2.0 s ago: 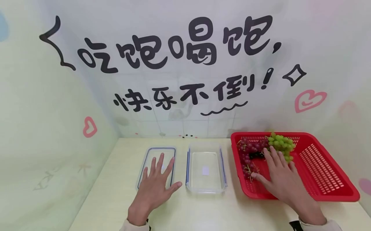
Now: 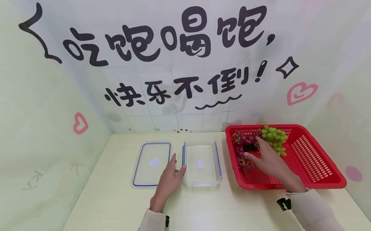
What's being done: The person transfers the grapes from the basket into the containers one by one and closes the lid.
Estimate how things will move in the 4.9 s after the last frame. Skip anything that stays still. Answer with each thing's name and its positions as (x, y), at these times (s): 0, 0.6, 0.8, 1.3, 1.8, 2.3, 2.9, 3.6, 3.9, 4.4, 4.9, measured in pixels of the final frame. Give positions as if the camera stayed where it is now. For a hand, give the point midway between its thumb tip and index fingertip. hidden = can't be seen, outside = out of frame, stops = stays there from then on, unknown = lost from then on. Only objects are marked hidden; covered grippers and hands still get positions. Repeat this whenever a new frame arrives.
right hand: (245, 146) (243, 147) (243, 148) (240, 150) (239, 153) (238, 155) (237, 156) (235, 157) (235, 158) (237, 158) (239, 158)

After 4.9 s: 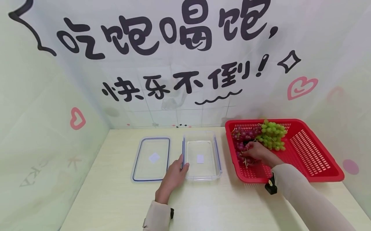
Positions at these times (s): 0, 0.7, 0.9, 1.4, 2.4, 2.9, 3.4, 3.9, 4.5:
bunch of red grapes: (243, 153) (246, 154) (246, 153) (248, 151) (249, 151) (247, 146) (239, 141) (229, 137) (218, 137)
right hand: (238, 153) (241, 151) (242, 151) (244, 149) (243, 147) (242, 143) (236, 137) (227, 135) (217, 136)

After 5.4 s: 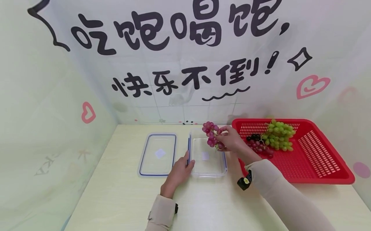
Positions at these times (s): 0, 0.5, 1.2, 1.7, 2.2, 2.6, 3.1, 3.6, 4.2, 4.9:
bunch of red grapes: (212, 135) (207, 137) (202, 142) (200, 145) (198, 149) stops
right hand: (211, 134) (206, 137) (201, 141) (198, 144) (196, 149) (195, 150) (195, 150) (199, 140) (220, 125) (246, 125)

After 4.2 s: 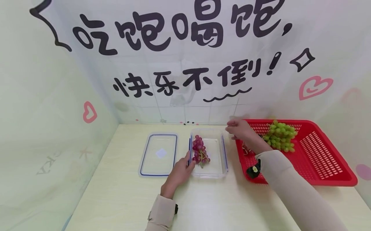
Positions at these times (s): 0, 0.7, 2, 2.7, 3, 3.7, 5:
bunch of red grapes: (248, 150) (248, 150) (248, 150) (248, 150) (248, 150) (260, 149) (259, 149)
right hand: (221, 126) (248, 126) (244, 135) (244, 144) (245, 145) (243, 151) (247, 151)

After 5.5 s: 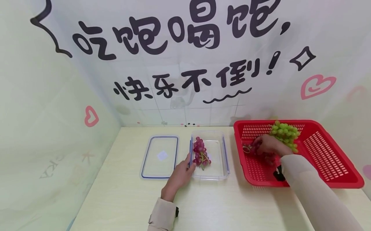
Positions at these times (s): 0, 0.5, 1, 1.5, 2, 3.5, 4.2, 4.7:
bunch of red grapes: (260, 150) (260, 145) (260, 142) (259, 139) (258, 133) (234, 129) (221, 134) (216, 140)
right hand: (249, 150) (251, 145) (250, 143) (251, 138) (250, 130) (225, 125) (213, 131) (208, 136)

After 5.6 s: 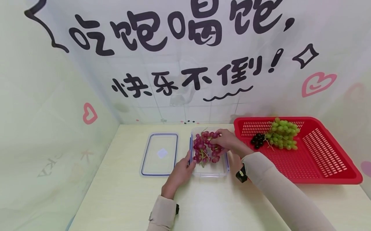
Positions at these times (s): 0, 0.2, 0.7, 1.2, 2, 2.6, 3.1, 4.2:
bunch of red grapes: (213, 145) (213, 146) (213, 148) (214, 148) (216, 150) stops
right hand: (206, 140) (206, 141) (206, 143) (206, 143) (208, 139) (211, 135) (215, 134) (237, 125)

